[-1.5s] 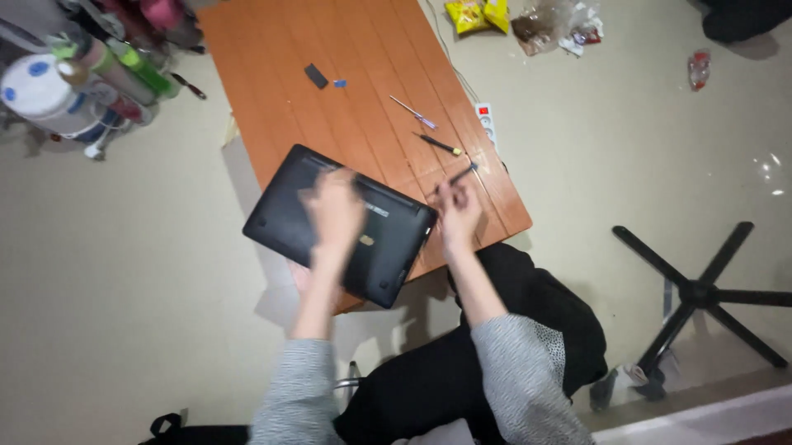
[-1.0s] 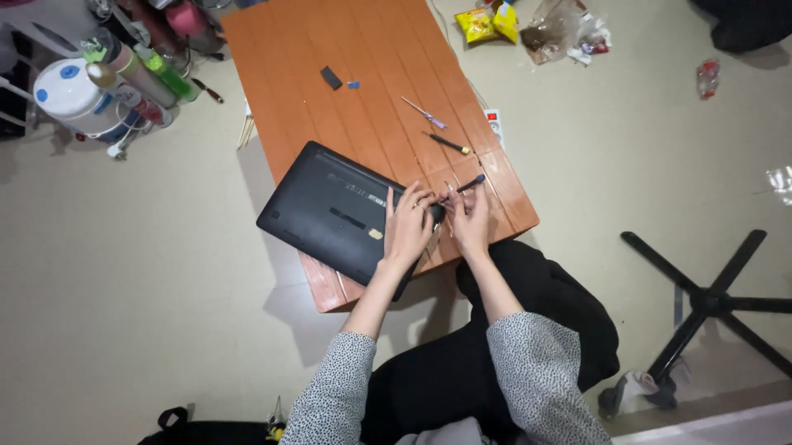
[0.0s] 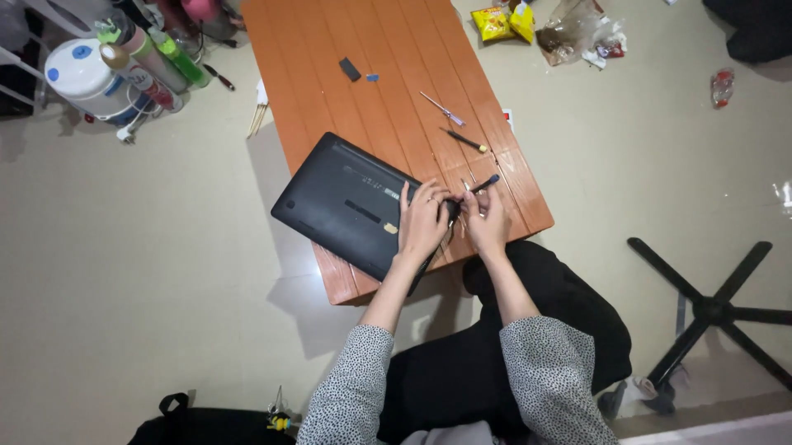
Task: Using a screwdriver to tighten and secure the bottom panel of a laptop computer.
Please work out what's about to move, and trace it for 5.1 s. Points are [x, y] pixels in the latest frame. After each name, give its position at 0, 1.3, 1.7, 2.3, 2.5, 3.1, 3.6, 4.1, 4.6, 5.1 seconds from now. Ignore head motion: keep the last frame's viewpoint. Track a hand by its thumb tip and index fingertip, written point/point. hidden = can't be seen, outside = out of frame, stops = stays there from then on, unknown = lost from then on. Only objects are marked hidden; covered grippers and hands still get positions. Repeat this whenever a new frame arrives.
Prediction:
black screwdriver with blue cap: [480, 188] [461, 198] [461, 195] [454, 192] [464, 181] [460, 201] [470, 198] [474, 198] [468, 182] [474, 199]

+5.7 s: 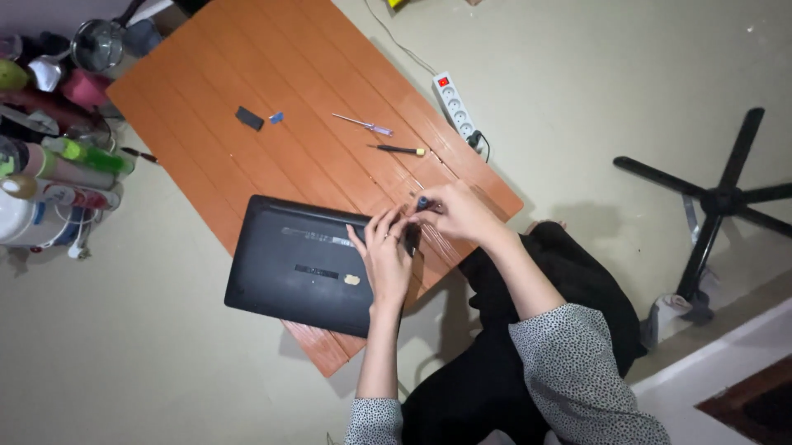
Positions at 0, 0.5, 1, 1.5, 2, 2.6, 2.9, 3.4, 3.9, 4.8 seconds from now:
black laptop: [321, 267] [321, 267] [321, 267] [321, 267] [321, 267] [321, 267] [321, 267] [323, 268] [332, 272] [332, 286]
black screwdriver with blue cap: [422, 206] [425, 209] [420, 213] [421, 210] [419, 210] [539, 156] [482, 175] [480, 168] [488, 157] [490, 165]
left hand: [405, 237]/[412, 222] [399, 237]/[406, 224] [414, 232]/[408, 227] [407, 249]/[395, 219] [384, 247]/[373, 223] [421, 238]/[413, 232] [428, 240]/[415, 233] [426, 250]/[416, 243] [436, 283]/[429, 278] [379, 233]/[327, 218]
right hand: [413, 223]/[417, 217] [404, 221]/[429, 215] [419, 228]/[414, 213] [410, 221]/[421, 215] [398, 211]/[423, 228] [545, 134]/[525, 154] [477, 172]/[493, 196] [474, 160]/[484, 189] [482, 141]/[485, 180] [480, 156]/[471, 166]

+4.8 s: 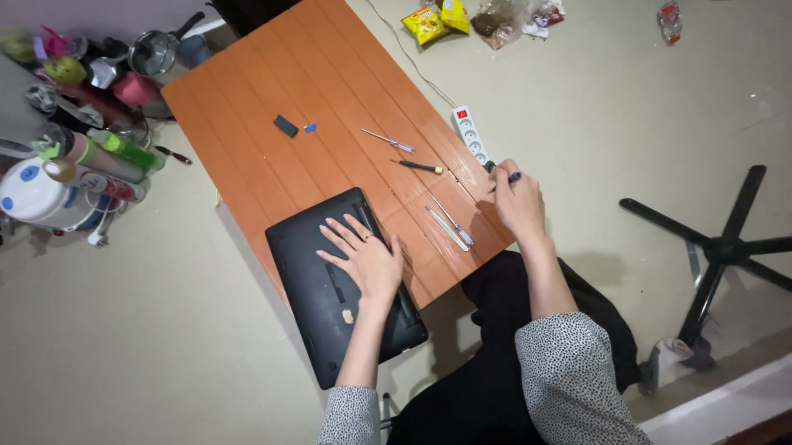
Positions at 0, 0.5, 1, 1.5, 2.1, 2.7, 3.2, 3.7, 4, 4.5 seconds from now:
black laptop: [344, 287] [333, 284] [338, 271] [342, 263] [341, 275] stops
black screwdriver with blue cap: [507, 182] [483, 181] [463, 207] [487, 167] [461, 185] [458, 181] [458, 178] [462, 177] [463, 178] [446, 212]
left hand: [396, 238]/[349, 219] [393, 275]/[374, 229] [395, 269]/[400, 251] [394, 274]/[403, 264] [424, 214]/[417, 212] [417, 218]/[419, 211] [414, 216]/[415, 216] [416, 221]/[419, 218] [416, 220]/[419, 218] [407, 217]/[414, 209]
right hand: [499, 172]/[489, 182] [475, 187]/[475, 179] [454, 236]/[460, 219] [482, 175]/[479, 169] [463, 189]/[462, 185] [464, 185]/[465, 183] [466, 186]/[467, 181] [464, 186]/[469, 182] [464, 193]/[471, 185] [439, 233]/[440, 207]

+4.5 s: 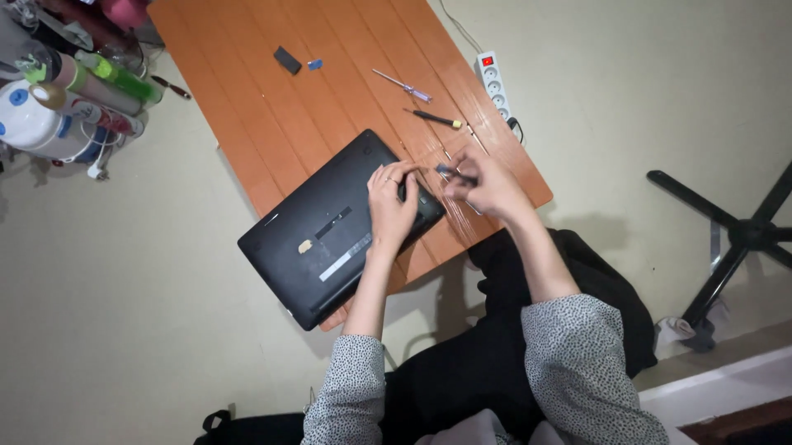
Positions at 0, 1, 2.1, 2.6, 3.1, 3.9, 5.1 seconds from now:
black screwdriver with blue cap: [455, 174] [443, 194] [445, 195] [444, 200] [449, 194] [449, 194] [443, 198]
right hand: [445, 196]/[449, 168] [446, 211]/[451, 194] [446, 215]/[457, 197] [443, 212]/[452, 198] [444, 212]/[455, 199] [444, 211]/[456, 197] [442, 211]/[447, 201]

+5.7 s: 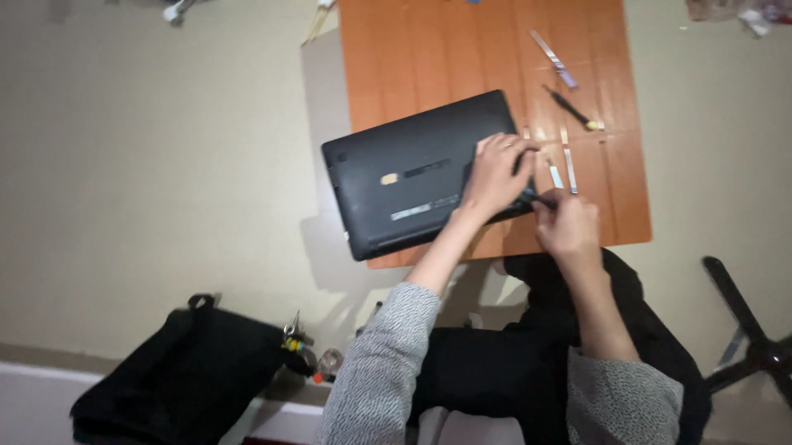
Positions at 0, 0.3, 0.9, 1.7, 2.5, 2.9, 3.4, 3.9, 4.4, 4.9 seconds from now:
black screwdriver with blue cap: [542, 200] [547, 198] [563, 186] [577, 183] [574, 196] [571, 198] [563, 205] [568, 205] [561, 207] [548, 205]
left hand: [530, 156]/[538, 152] [530, 155]/[539, 151] [532, 156]/[540, 152] [530, 155]/[541, 154] [527, 151]/[536, 151] [527, 150]/[537, 150] [528, 151]/[538, 151] [538, 203]/[548, 182] [531, 206]/[530, 200] [539, 202]/[540, 200]
right hand: [536, 208]/[542, 205] [537, 204]/[542, 204] [537, 206]/[541, 201] [579, 173]/[551, 177] [556, 196]/[552, 190] [554, 199]/[551, 195] [538, 199]/[548, 204] [551, 190]/[553, 217] [539, 200]/[554, 217] [541, 217]/[542, 200]

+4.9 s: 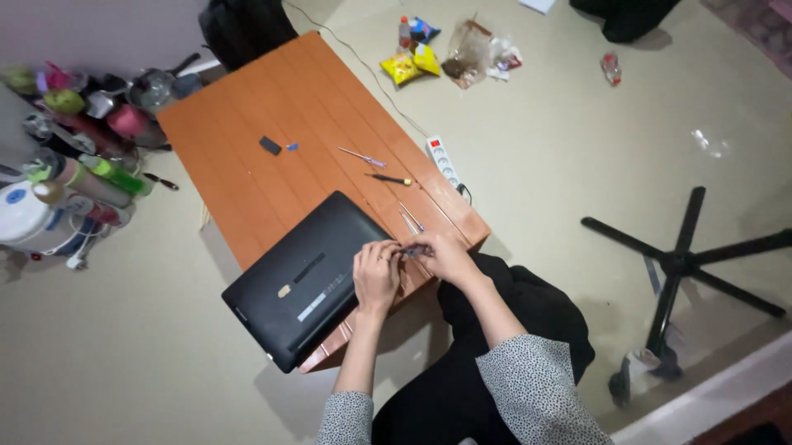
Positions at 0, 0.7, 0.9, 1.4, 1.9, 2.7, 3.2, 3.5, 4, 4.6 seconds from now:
black screwdriver with blue cap: [412, 251] [407, 247] [406, 245] [412, 241] [409, 239] [428, 246] [427, 244] [433, 243] [432, 239] [438, 246]
left hand: [400, 252]/[399, 251] [397, 251]/[400, 248] [396, 252]/[399, 250] [408, 259]/[401, 246] [398, 257]/[399, 246] [390, 272]/[390, 243] [379, 265]/[381, 244] stops

